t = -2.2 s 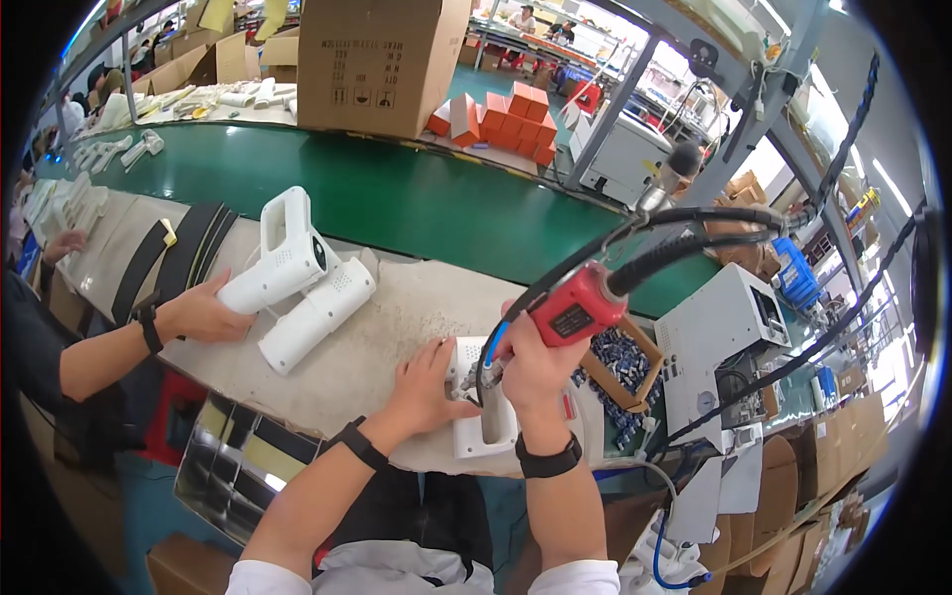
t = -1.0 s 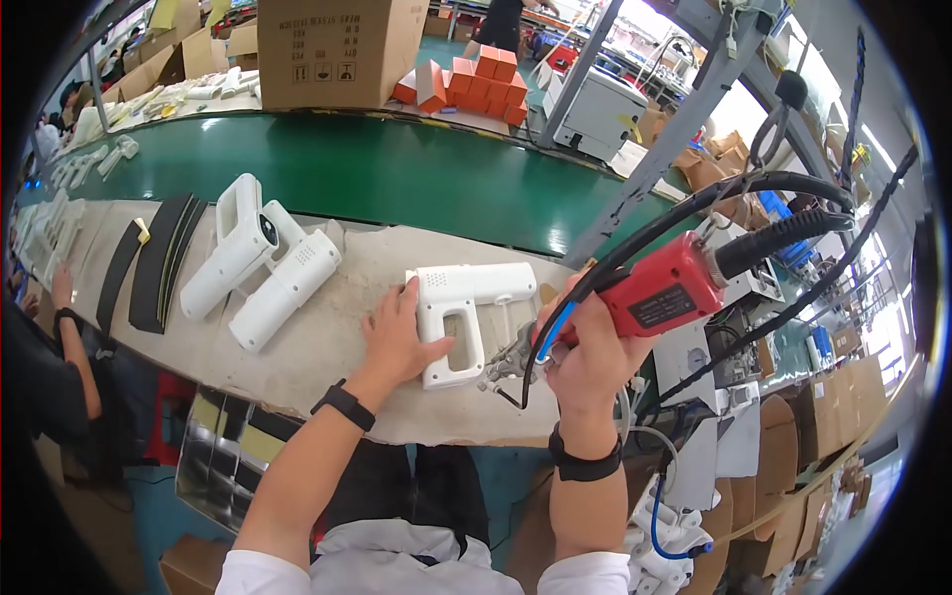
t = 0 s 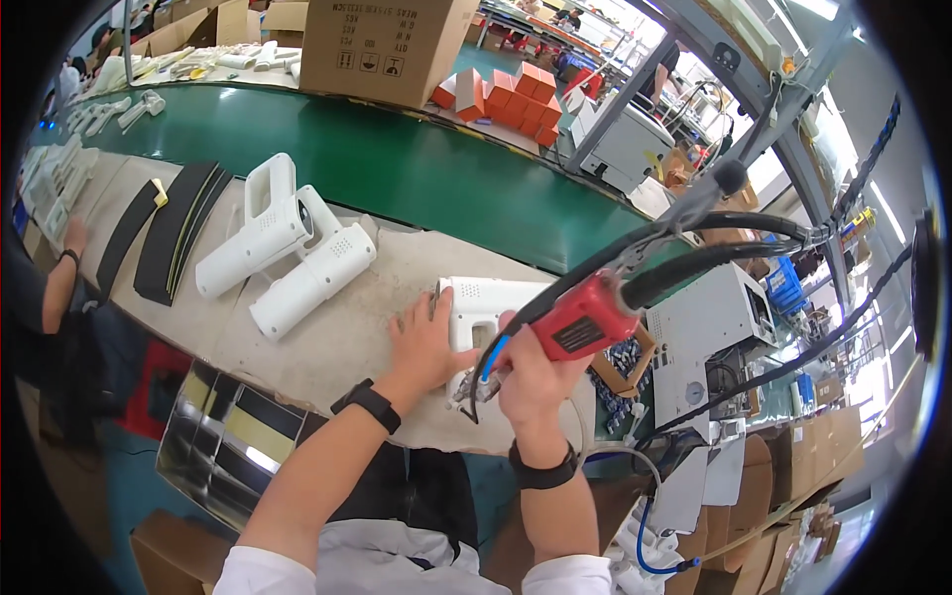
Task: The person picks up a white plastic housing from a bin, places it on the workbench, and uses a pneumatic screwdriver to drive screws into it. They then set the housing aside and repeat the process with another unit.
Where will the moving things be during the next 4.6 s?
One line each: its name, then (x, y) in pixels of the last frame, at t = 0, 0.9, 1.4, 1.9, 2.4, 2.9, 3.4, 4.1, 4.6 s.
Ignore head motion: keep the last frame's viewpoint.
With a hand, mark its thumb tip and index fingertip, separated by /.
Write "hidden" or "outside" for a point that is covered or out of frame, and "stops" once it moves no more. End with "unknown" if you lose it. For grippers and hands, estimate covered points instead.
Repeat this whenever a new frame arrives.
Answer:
red pneumatic screwdriver: (576, 323) (410, 214) (410, 214) (410, 214) (410, 214) (609, 261) (664, 323) (664, 328) (677, 350)
white plastic housing: (483, 312) (417, 459) outside hidden hidden hidden hidden hidden hidden
white plastic housing: (315, 275) (315, 275) (315, 275) (315, 275) (315, 275) (357, 257) (428, 275) (430, 283) (455, 308)
white plastic housing: (257, 238) (257, 238) (257, 238) (257, 238) (257, 238) (257, 238) (257, 238) (255, 253) (259, 260)
left hand: (476, 353)/(444, 291) (333, 457)/(319, 375) (439, 542)/(490, 488) (395, 519)/(425, 451) (313, 360)/(301, 299) (323, 320)/(316, 275) (375, 323)/(370, 276) (282, 300)/(284, 239) (430, 355)/(467, 338)
right hand: (522, 325)/(532, 313) (472, 516)/(470, 466) outside outside (562, 453)/(620, 395) (567, 264)/(586, 244) (625, 324)/(643, 299) (624, 332)/(640, 308) (638, 355)/(653, 336)

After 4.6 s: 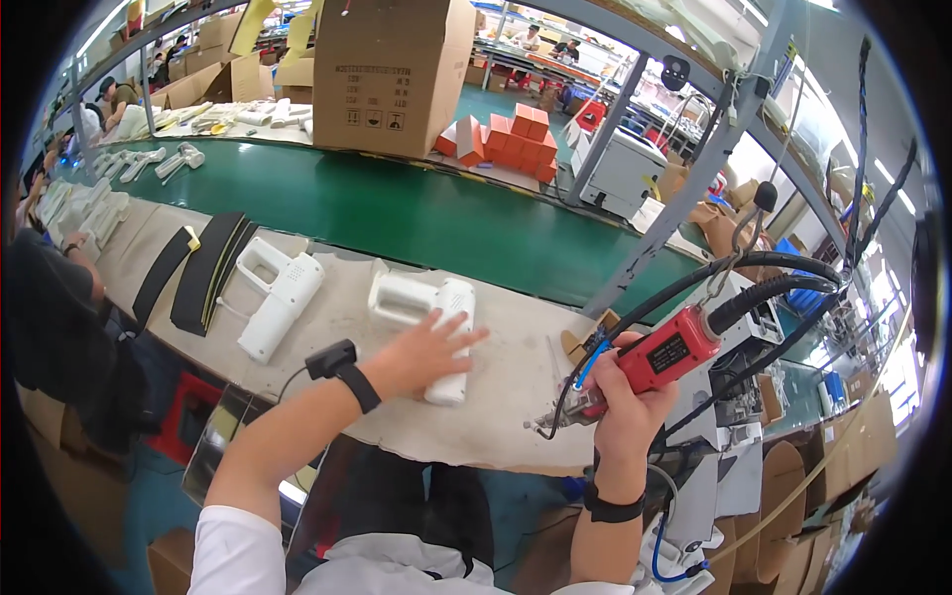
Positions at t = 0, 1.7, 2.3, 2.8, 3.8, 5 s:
red pneumatic screwdriver: (660, 354) (621, 327) (660, 315) (577, 287) (564, 316) (602, 296)
white plastic housing: (443, 327) (433, 357) (439, 372) (461, 377) (469, 368) (479, 369)
left hand: (437, 379)/(468, 361) (484, 393)/(472, 361) (442, 407)/(433, 357) (471, 413)/(452, 368) (463, 385)/(461, 339) (473, 401)/(448, 346)
right hand: (605, 357)/(619, 338) (563, 300)/(567, 304) (586, 277)/(589, 271) (526, 266)/(525, 271) (520, 307)/(527, 302) (524, 266)/(527, 264)

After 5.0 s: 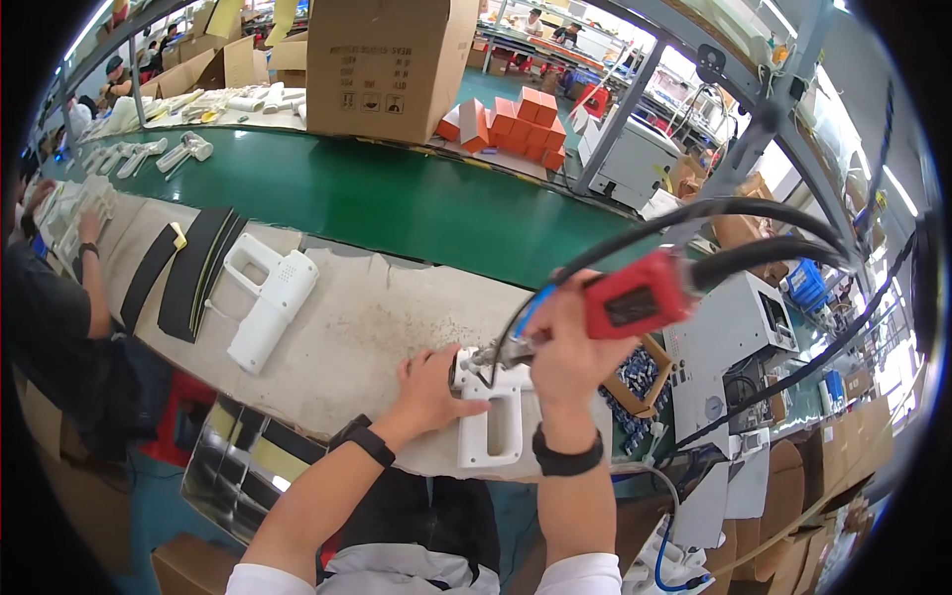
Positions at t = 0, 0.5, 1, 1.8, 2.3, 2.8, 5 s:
red pneumatic screwdriver: (625, 303) (550, 307) (651, 313) (605, 308) (647, 333) (676, 344) (401, 292)
white plastic housing: (494, 387) (480, 395) (494, 384) (492, 384) (489, 335) (488, 334) outside
left hand: (482, 410)/(455, 350) (482, 425)/(455, 346) (486, 421)/(450, 343) (493, 426)/(458, 353) (470, 375)/(444, 316) (473, 376)/(444, 319) (336, 389)/(317, 345)
right hand: (550, 279)/(553, 275) (496, 298)/(498, 298) (593, 295)/(592, 291) (558, 308)/(561, 304) (595, 323)/(594, 325) (594, 324)/(598, 318) outside

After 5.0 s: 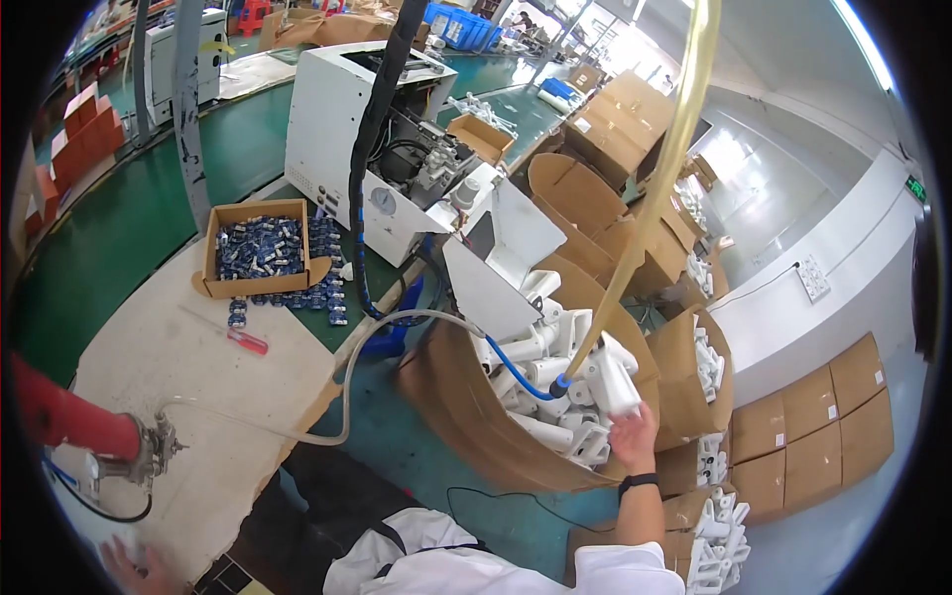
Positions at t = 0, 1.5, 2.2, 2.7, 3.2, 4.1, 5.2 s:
red pneumatic screwdriver: (82, 424) (163, 212) (193, 201) (176, 272) (181, 203) (172, 201) (75, 368)
white plastic housing: hidden (113, 513) (116, 510) (122, 515) (124, 507) (125, 505) (144, 555)
left hand: (151, 548)/(112, 537) (194, 447)/(158, 433) (182, 432)/(151, 424) (183, 468)/(135, 428) (172, 498)/(130, 468) (171, 496)/(127, 465) (162, 503)/(71, 405)
right hand: (643, 403)/(620, 399) (47, 329)/(46, 308) (48, 330)/(52, 323) (88, 365)/(92, 358) (40, 344)/(49, 336) (41, 322)/(49, 318) unknown

